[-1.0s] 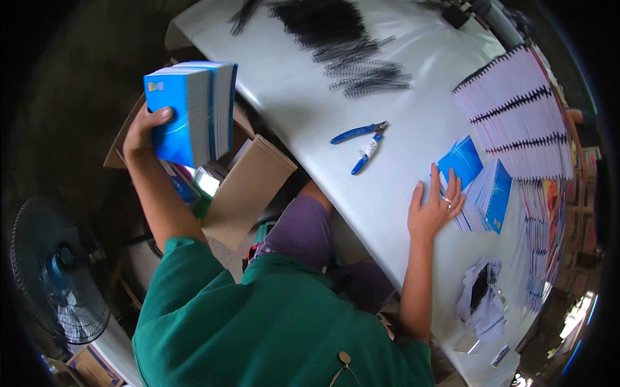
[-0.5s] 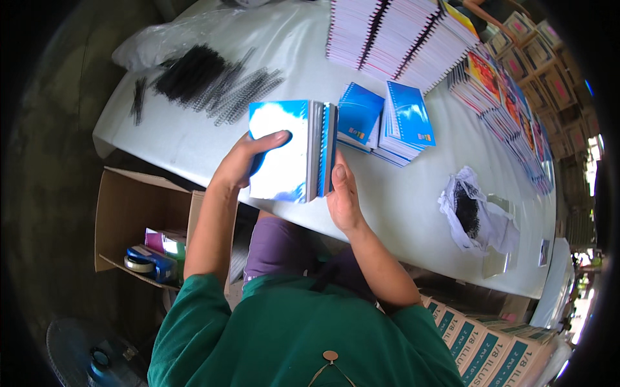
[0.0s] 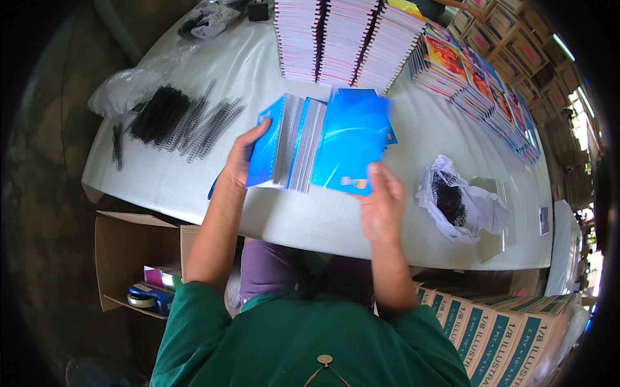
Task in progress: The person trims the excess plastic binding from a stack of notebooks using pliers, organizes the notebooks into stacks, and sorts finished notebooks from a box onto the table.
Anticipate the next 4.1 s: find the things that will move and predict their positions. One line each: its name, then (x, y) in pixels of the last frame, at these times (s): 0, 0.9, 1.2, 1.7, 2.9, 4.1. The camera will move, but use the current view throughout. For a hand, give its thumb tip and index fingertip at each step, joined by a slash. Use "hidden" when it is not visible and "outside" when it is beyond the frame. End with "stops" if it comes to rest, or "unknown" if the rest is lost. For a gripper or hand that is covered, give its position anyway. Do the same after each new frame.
thick stack of blue notebooks: (286, 143) (321, 116) stops
blue notebook cover sheet: (351, 141) (358, 163) (300, 168) (308, 171) (280, 171) (332, 196)
stack of white punched notebook pages: hidden hidden (196, 241) (207, 242) (153, 243) (338, 202)
left hand: (266, 115)/(288, 120) (127, 207)/(132, 213) (184, 238)/(183, 241) (212, 246)/(211, 248) (156, 241)/(151, 246) (345, 200)/(334, 199)
right hand: (379, 167)/(362, 167) (367, 191)/(360, 191) (303, 184)/(309, 178) (307, 184)/(305, 184) (288, 181)/(297, 190) (346, 223)/(362, 221)

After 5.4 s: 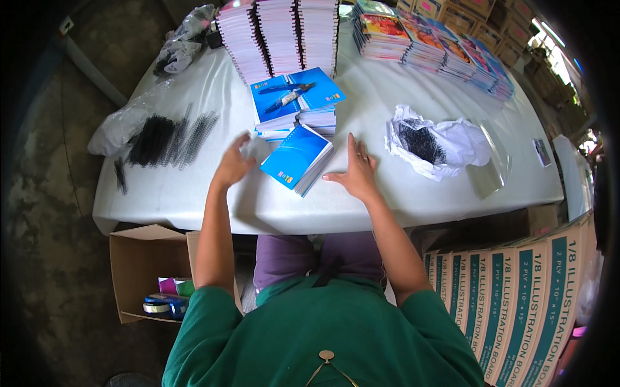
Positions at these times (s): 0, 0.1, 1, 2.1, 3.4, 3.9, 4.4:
thick stack of blue notebooks: (274, 102) (274, 102) (276, 81) stops
blue notebook cover sheet: (294, 156) (294, 156) (285, 132) (286, 130) stops
stack of white punched notebook pages: (300, 163) (300, 163) (290, 139) stops
tall pile of blue notebooks: (318, 97) (318, 97) (316, 81) stops
short pile of blue notebooks: (272, 132) (272, 132) (271, 108) (270, 108) hidden hidden hidden
green stool with dark cushion: hidden hidden hidden hidden hidden (357, 284) (375, 336)
left hand: (252, 154)/(244, 128) (263, 162)/(256, 137) (272, 119)/(268, 107) (278, 125)/(275, 124) (220, 113)/(234, 111) (220, 122)/(231, 125) (364, 191)/(360, 196)
right hand: (320, 184)/(352, 135) (321, 177)/(350, 126) (308, 151)/(338, 103) (407, 164)/(408, 146) (380, 348)/(383, 353) (340, 314)/(345, 323) (387, 346)/(402, 360)

